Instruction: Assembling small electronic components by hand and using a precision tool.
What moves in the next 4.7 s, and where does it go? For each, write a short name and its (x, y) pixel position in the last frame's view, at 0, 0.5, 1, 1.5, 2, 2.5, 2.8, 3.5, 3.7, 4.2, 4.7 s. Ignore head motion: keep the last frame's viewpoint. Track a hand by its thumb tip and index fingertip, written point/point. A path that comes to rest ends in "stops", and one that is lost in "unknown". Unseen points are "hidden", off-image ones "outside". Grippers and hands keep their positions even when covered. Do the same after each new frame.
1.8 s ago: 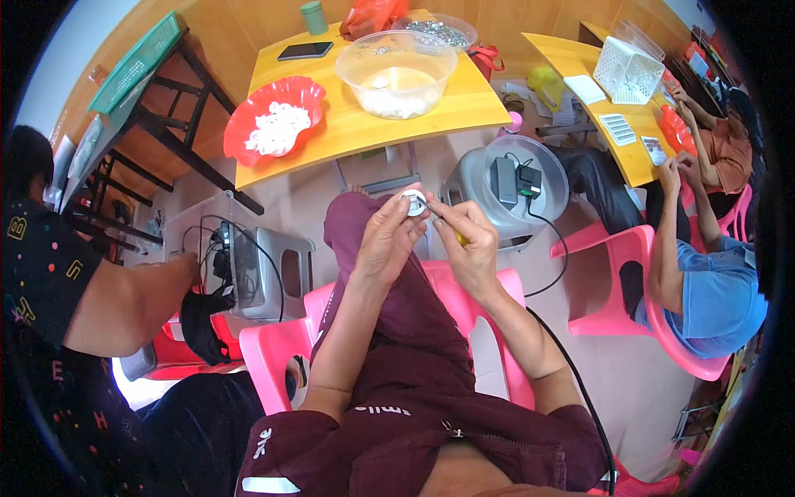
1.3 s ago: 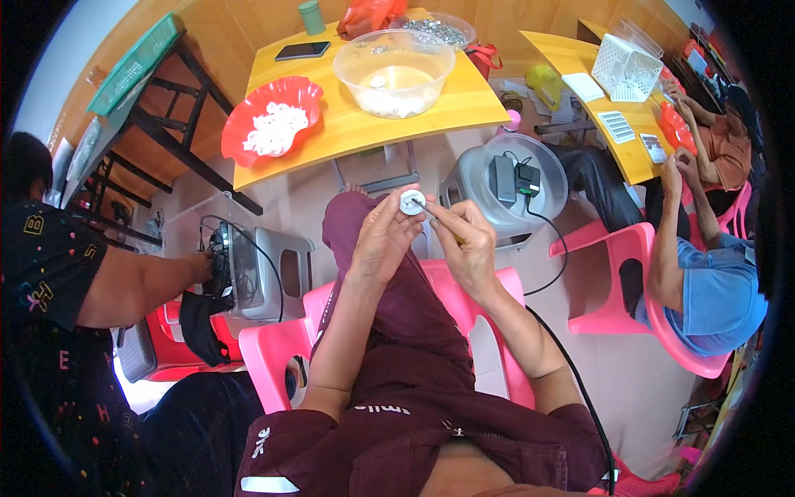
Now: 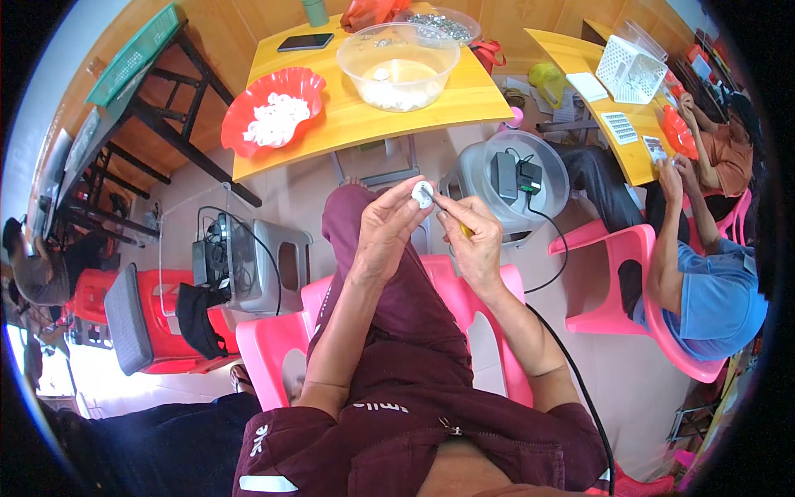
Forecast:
right hand: (444, 215)/(438, 196) (440, 217)/(433, 199) (444, 214)/(439, 196) (441, 216)/(436, 197) (444, 223)/(432, 202) (446, 225)/(437, 198) (444, 225)/(436, 203) (447, 220)/(438, 196) (447, 220)/(438, 195) (448, 223)/(436, 199) (449, 231)/(436, 204)

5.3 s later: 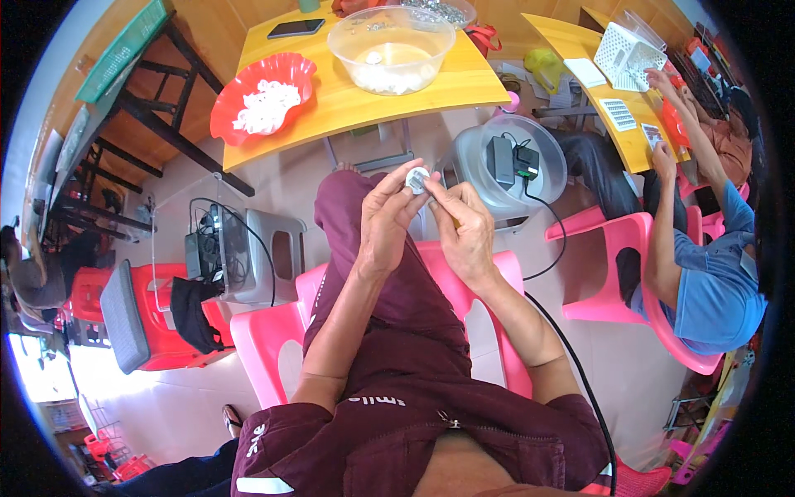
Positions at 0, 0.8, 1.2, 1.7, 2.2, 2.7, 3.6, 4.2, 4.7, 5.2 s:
small round white plastic component: (417, 179) (413, 179) (411, 178) (410, 181) (412, 183) (409, 183) (410, 189) (413, 189) (416, 190) (245, 119)
right hand: (436, 203)/(427, 179) (431, 206)/(426, 185) (432, 206)/(424, 184) (432, 210)/(423, 187) (439, 207)/(428, 185) (435, 209)/(422, 190) (434, 215)/(423, 191) (441, 216)/(429, 190) (440, 215)/(430, 191) (439, 218)/(428, 199)

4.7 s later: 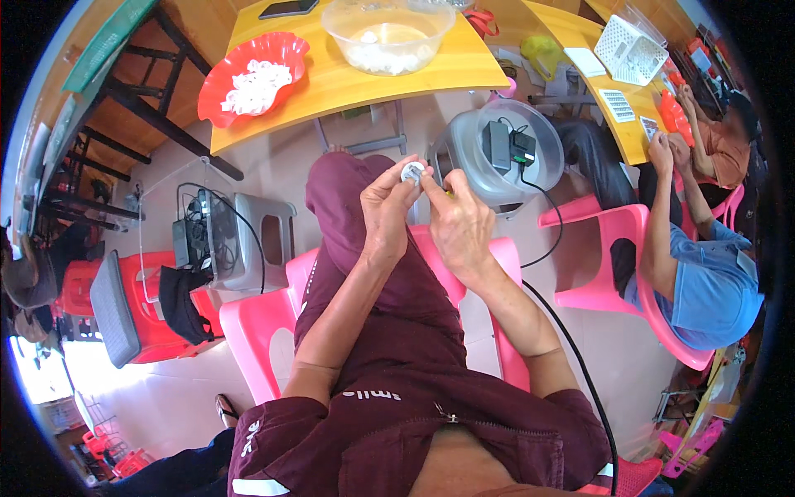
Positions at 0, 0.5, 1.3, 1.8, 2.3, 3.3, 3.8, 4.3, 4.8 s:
small round white plastic component: (414, 173) (235, 99) hidden hidden hidden hidden hidden hidden hidden
small round white plastic component: hidden hidden hidden (371, 10) (393, 97) (413, 163) (405, 167) (409, 170) (411, 171)
yellow-handled precision screwdriver: (446, 193) (438, 194) (429, 201) (428, 203) (439, 197) (446, 196) (445, 201) (443, 194) (446, 202)
left hand: (411, 180)/(415, 155) (230, 101)/(232, 83) (372, 29)/(376, 26) (371, 33)/(373, 26) (375, 94)/(385, 82) (397, 168)/(404, 148) (390, 167)/(402, 147) (392, 168)/(407, 152) (394, 169)/(410, 153)
right hand: (439, 200)/(429, 174) (437, 203)/(427, 183) (426, 212)/(418, 194) (423, 211)/(414, 191) (432, 197)/(427, 184) (436, 191)/(429, 169) stops

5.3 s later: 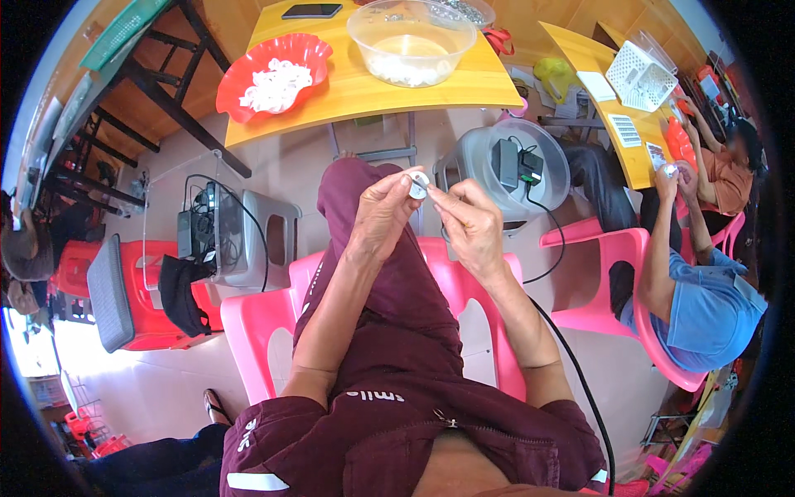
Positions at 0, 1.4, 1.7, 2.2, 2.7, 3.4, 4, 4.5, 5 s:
left hand: (403, 177)/(417, 168) (403, 175)/(416, 162) (403, 177)/(416, 163) (407, 177)/(415, 165) (403, 174)/(417, 161) (403, 178)/(416, 164) (420, 189)/(418, 164) stops

